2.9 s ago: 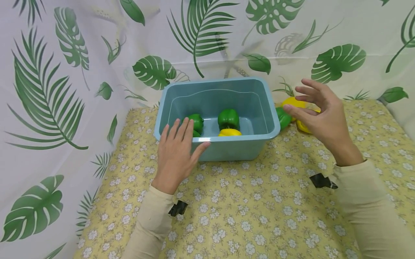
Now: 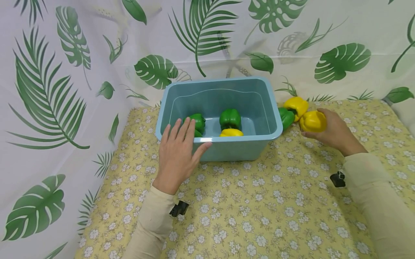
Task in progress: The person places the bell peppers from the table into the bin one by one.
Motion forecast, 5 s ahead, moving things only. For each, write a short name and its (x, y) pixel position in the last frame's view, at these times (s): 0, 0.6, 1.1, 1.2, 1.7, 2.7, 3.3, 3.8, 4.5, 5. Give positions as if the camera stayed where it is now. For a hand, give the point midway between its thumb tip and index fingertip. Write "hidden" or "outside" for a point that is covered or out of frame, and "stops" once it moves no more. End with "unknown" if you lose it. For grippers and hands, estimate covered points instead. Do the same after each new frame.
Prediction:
yellow bell pepper: (313, 122) (313, 122) (314, 125) (314, 125) (315, 127) (317, 127) (317, 127) (317, 128) stops
right hand: (308, 121) (309, 122) (316, 122) (316, 122) (317, 123) (317, 125) (316, 126) stops

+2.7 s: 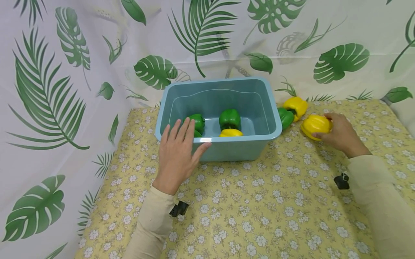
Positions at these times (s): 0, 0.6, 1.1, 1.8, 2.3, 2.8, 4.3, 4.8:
right hand: (317, 125) (315, 126) (313, 128) (314, 126) (313, 125) (312, 127) (306, 128) (306, 130)

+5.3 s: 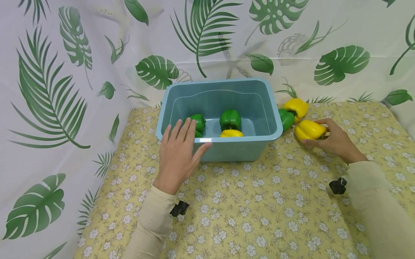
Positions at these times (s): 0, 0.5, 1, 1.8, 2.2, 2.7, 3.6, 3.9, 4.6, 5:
yellow bell pepper: (310, 131) (313, 130) (316, 123) (315, 110) (312, 106) (310, 101) (304, 98) (301, 99) (292, 95) (286, 96)
right hand: (307, 131) (310, 129) (312, 124) (312, 112) (310, 108) (309, 104) (303, 102) (300, 102) (293, 102) (288, 103)

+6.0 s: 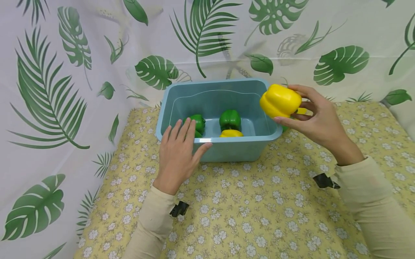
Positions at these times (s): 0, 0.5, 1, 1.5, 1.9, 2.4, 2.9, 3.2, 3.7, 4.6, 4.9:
yellow bell pepper: (280, 101) (279, 102) (278, 102) (277, 101) (248, 134) stops
green bell pepper: (285, 128) (285, 128) (285, 128) (285, 128) (285, 128) (285, 128) (285, 128) (285, 128) (285, 128) (286, 118) (286, 118)
right hand: (282, 107) (281, 107) (280, 107) (280, 106) (286, 101) (290, 100) (290, 103) (290, 105) (287, 110) (285, 117) (283, 120)

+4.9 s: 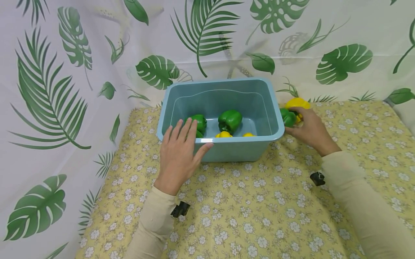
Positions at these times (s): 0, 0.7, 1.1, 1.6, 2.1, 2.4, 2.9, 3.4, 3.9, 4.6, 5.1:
right hand: (285, 120) (283, 123) (281, 123) (282, 126) (283, 129) (285, 129) (286, 128) (285, 125) (285, 127) (283, 129) (281, 123)

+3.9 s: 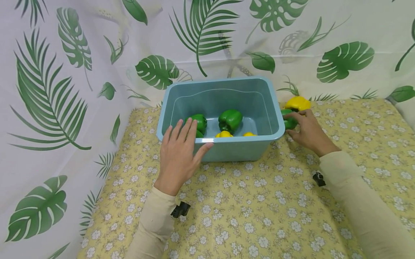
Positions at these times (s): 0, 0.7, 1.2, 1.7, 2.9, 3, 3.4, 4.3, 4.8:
green bell pepper: (289, 119) (288, 120) (288, 122) (288, 124) (291, 128) stops

